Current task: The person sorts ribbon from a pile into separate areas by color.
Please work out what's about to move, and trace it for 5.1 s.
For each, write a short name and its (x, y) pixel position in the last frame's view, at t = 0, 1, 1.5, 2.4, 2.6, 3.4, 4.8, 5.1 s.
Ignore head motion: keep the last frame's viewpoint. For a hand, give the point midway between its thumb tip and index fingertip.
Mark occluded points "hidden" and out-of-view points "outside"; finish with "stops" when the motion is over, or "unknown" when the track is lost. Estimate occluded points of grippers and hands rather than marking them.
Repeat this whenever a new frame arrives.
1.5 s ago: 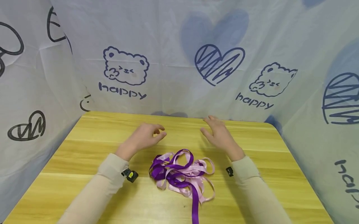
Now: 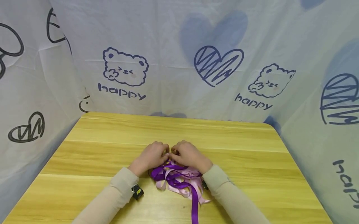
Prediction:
light pink satin ribbon: (170, 155) (173, 151) (175, 144) (171, 141) (172, 141) (171, 135) (174, 129) (175, 129)
left hand: (168, 152) (168, 149) (164, 143) (151, 136) (149, 136) (139, 132) (129, 127) (130, 126)
right hand: (171, 153) (177, 150) (185, 144) (195, 146) (196, 144) (203, 139) (214, 131) (217, 130)

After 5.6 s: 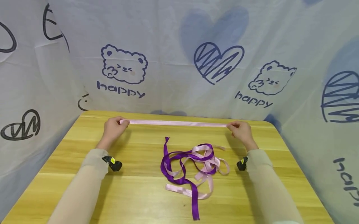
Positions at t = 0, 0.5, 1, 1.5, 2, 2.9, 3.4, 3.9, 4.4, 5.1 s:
light pink satin ribbon: (199, 148) (199, 148) (199, 148) (199, 148) (199, 148) (199, 148) (197, 151) (195, 154) (192, 153) (188, 149)
left hand: (129, 121) (130, 120) (130, 119) (130, 121) (130, 123) (159, 128) (183, 144) (190, 151) (189, 158) (181, 149)
right hand: (224, 125) (226, 126) (227, 126) (227, 129) (227, 130) (202, 136) (195, 149) (191, 154) (188, 154) (192, 150)

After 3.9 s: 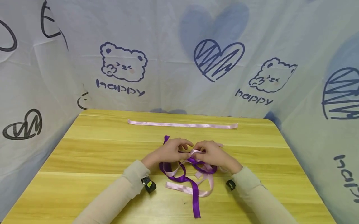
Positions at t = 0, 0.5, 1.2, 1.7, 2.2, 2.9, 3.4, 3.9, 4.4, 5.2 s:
light pink satin ribbon: (195, 152) (192, 152) (188, 147) (187, 140) (186, 136) (184, 130) stops
left hand: (190, 149) (189, 157) (181, 147) (171, 141) (162, 137) (147, 132) (139, 128) (134, 124) (129, 122) (127, 125)
right hand: (191, 152) (189, 152) (192, 148) (199, 141) (205, 136) (218, 129) (230, 126) (238, 128) (237, 124) (235, 126)

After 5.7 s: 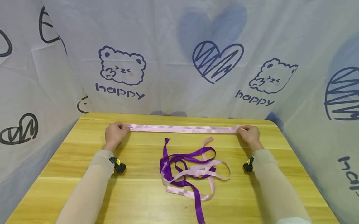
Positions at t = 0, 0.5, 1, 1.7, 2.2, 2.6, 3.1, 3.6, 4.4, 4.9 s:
light pink satin ribbon: (212, 182) (212, 182) (212, 182) (212, 182) (212, 182) (211, 181) (211, 181) (210, 180) (191, 145) (190, 139)
left hand: (128, 129) (129, 129) (129, 129) (132, 121) (164, 133) (179, 142) (184, 147) (191, 151) (184, 147) (175, 142)
right hand: (235, 129) (235, 129) (235, 130) (228, 127) (204, 140) (199, 144) (196, 146) (190, 146) (195, 140) (202, 135)

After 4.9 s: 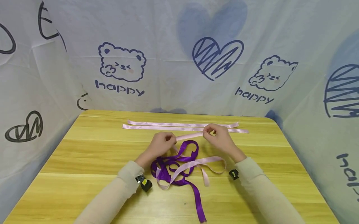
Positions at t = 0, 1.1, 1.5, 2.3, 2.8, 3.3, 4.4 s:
light pink satin ribbon: (190, 136) (182, 128) (181, 129) (182, 131) stops
left hand: (175, 139) (146, 128) (141, 128) (141, 131) (142, 131) (143, 129) (180, 149)
right hand: (201, 132) (216, 127) (219, 129) (218, 130) (217, 131) (217, 130) (197, 161)

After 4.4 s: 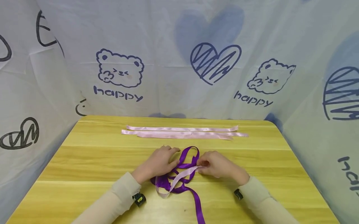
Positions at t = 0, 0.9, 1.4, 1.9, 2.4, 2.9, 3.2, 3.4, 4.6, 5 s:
light pink satin ribbon: (190, 170) (188, 161) (187, 154) (184, 140) (181, 135) (179, 133) (179, 133) (179, 134) (181, 139) (181, 139)
left hand: (179, 153) (186, 161) (182, 154) (166, 139) (149, 132) (139, 131) (134, 132) (132, 133) (132, 136) (132, 137)
right hand: (196, 166) (190, 158) (187, 154) (199, 143) (208, 136) (215, 134) (220, 133) (222, 134) (226, 138) (226, 138)

